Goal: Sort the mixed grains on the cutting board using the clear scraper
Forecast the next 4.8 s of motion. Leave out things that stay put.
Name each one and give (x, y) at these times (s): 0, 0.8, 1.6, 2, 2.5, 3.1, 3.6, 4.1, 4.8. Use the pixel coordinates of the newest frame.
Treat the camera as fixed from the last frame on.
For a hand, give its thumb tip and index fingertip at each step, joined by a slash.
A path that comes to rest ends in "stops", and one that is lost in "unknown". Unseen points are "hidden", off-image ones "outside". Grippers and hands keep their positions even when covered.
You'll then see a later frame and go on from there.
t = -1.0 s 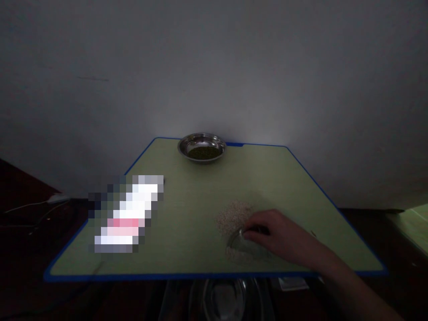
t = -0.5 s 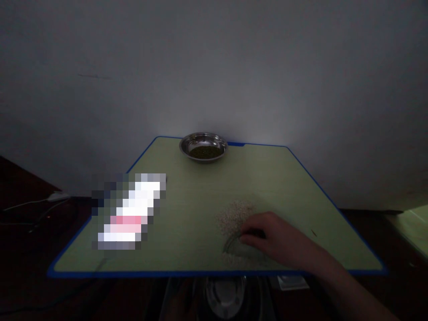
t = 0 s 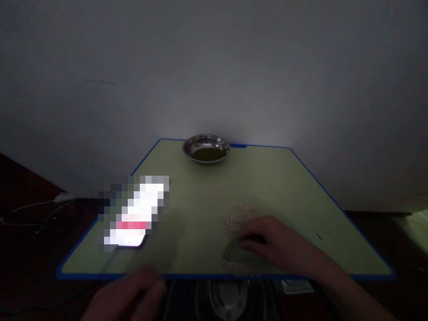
clear semicircular plastic scraper: (242, 251) (240, 258) (238, 257) (234, 261) (256, 254) (239, 261) (249, 242) (234, 249) (236, 262)
left hand: (169, 262)/(171, 246) (197, 226)/(195, 207) (197, 225)/(194, 207) (197, 226)/(195, 207) stops
right hand: (241, 245)/(243, 253) (238, 251)/(243, 260) (237, 248)/(243, 257) (233, 252)/(240, 263) (256, 242)/(259, 255) (239, 250)/(240, 260) (247, 234)/(249, 246) (234, 239)/(234, 248) (233, 251)/(240, 262)

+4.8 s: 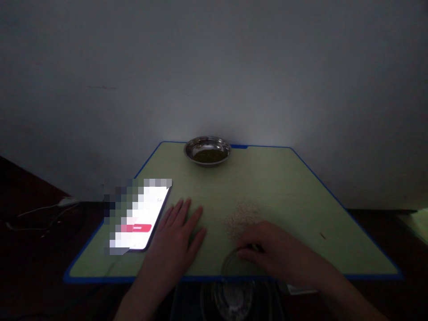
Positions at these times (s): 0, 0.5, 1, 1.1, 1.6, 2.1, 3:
clear semicircular plastic scraper: (241, 263) (270, 232) (245, 230) (244, 235) (241, 251) (232, 250) (236, 262)
right hand: (238, 252)/(245, 263) (270, 225)/(273, 238) (245, 221)/(244, 230) (243, 226)/(242, 234) (240, 239)/(245, 252) (232, 240)/(235, 248) (234, 249)/(237, 259)

